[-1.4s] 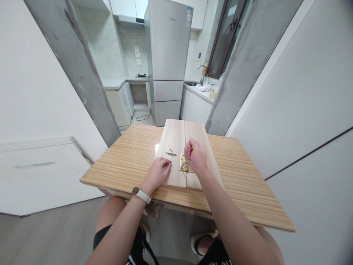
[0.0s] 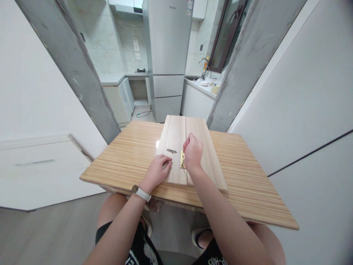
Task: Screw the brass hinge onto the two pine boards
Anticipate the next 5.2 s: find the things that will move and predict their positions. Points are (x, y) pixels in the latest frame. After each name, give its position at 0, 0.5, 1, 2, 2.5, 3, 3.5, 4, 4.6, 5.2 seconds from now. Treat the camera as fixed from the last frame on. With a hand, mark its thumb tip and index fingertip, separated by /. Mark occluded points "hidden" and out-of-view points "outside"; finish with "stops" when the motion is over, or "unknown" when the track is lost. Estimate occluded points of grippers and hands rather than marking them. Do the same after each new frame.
yellow and black screwdriver: (184, 158) (185, 148) (186, 151) (184, 151) (185, 152) (186, 152) (186, 147) (186, 153) stops
left hand: (171, 163)/(173, 162) (173, 163)/(175, 160) (186, 154)/(191, 148) (186, 157)/(188, 160) (182, 159)/(185, 161) (186, 155)/(189, 157) (181, 160)/(185, 161) (186, 156)/(188, 158) (182, 162)/(186, 164) (187, 156)/(189, 158)
right hand: (189, 133)/(189, 145) (177, 140)/(187, 148) (184, 133)/(184, 144) (180, 134)/(184, 144) (184, 132)/(184, 146) (177, 137)/(187, 146) (182, 137)/(182, 145) (177, 133)/(187, 146) (186, 137)/(185, 148) (177, 136)/(186, 149)

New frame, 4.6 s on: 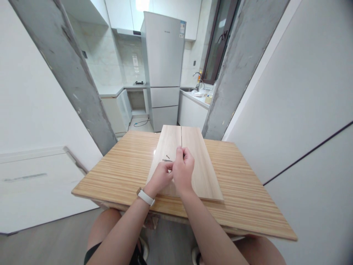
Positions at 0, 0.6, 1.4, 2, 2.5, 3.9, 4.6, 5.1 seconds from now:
left hand: (177, 172)/(181, 173) (181, 165)/(184, 167) (181, 168)/(182, 168) (179, 167)/(182, 169) (178, 170)/(182, 168) (183, 167)/(186, 167) (177, 168)/(179, 170) (182, 165)/(185, 165)
right hand: (179, 147)/(179, 158) (171, 146)/(180, 159) (175, 144)/(180, 158) (174, 148)/(177, 150) (175, 143)/(177, 157) (171, 146)/(184, 155) (174, 150)/(176, 154) (170, 143)/(182, 153)

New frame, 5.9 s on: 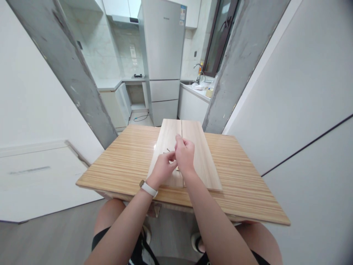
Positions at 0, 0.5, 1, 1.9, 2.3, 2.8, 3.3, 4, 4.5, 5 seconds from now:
left hand: (178, 161)/(182, 159) (180, 156)/(184, 156) (178, 158)/(179, 157) (182, 157)/(181, 153) (183, 160)/(180, 156) (185, 158)/(186, 156) (179, 156)/(181, 153) (182, 156)/(180, 146) (180, 154)/(179, 149) (184, 156)/(183, 146)
right hand: (177, 135)/(179, 149) (172, 135)/(176, 145) (177, 136)/(175, 148) (179, 136)/(179, 139) (176, 133)/(180, 149) (177, 134)/(181, 147) (174, 141)/(176, 148) (175, 137)/(178, 144) (173, 142)/(178, 144) (172, 136)/(181, 149)

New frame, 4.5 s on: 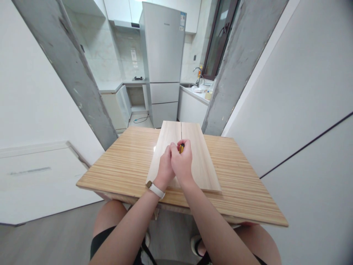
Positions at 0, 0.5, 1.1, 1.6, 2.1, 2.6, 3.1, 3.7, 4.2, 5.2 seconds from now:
yellow and black screwdriver: (181, 149) (182, 156) (182, 150) (182, 157) (183, 149) (180, 150) (178, 151) (180, 156) stops
left hand: (180, 156)/(178, 150) (184, 157)/(182, 147) (182, 157)/(183, 151) (184, 159)/(186, 155) (183, 158)/(182, 154) (184, 161)/(185, 154) (183, 159)/(178, 156) (184, 161)/(184, 150) (180, 159)/(183, 152) (183, 157)/(182, 148)
right hand: (173, 143)/(177, 145) (172, 138)/(180, 150) (175, 141)/(178, 149) (172, 138)/(182, 152) (177, 143)/(179, 143) (172, 136)/(180, 152) (184, 139)/(184, 140) (175, 137)/(181, 151) (179, 141)/(180, 142) (175, 137)/(181, 150)

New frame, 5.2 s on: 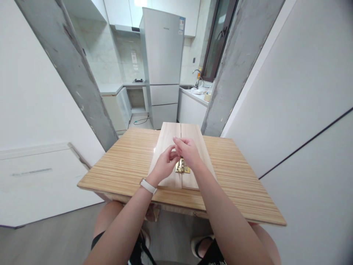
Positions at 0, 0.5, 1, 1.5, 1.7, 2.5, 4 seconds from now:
yellow and black screwdriver: (181, 156) (178, 152) (181, 153) (180, 151) (183, 149) (195, 149) (195, 160)
right hand: (174, 137)/(180, 150) (169, 146)/(173, 149) (173, 137)/(178, 148) (175, 150)/(179, 144) (180, 150)/(181, 141) (196, 152)/(196, 141) (198, 147)/(196, 159)

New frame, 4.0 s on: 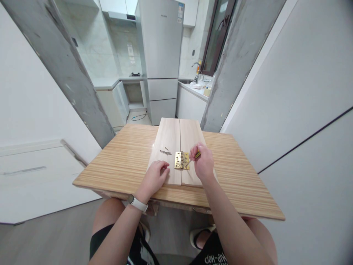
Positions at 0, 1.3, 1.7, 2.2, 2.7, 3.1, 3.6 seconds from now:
yellow and black screwdriver: (195, 157) (189, 155) (187, 153) (185, 154) (186, 153) (189, 151) (188, 157)
left hand: (168, 169)/(170, 167) (178, 164)/(180, 159) (186, 160)/(193, 157) (187, 161)/(190, 161) (188, 159)/(191, 159) (184, 161)/(187, 162) (190, 159)/(192, 159)
right hand: (198, 143)/(195, 156) (184, 140)/(194, 155) (189, 136)/(187, 148) (186, 135)/(190, 151) (181, 138)/(186, 147) (184, 141)/(186, 152) (178, 141)/(190, 151)

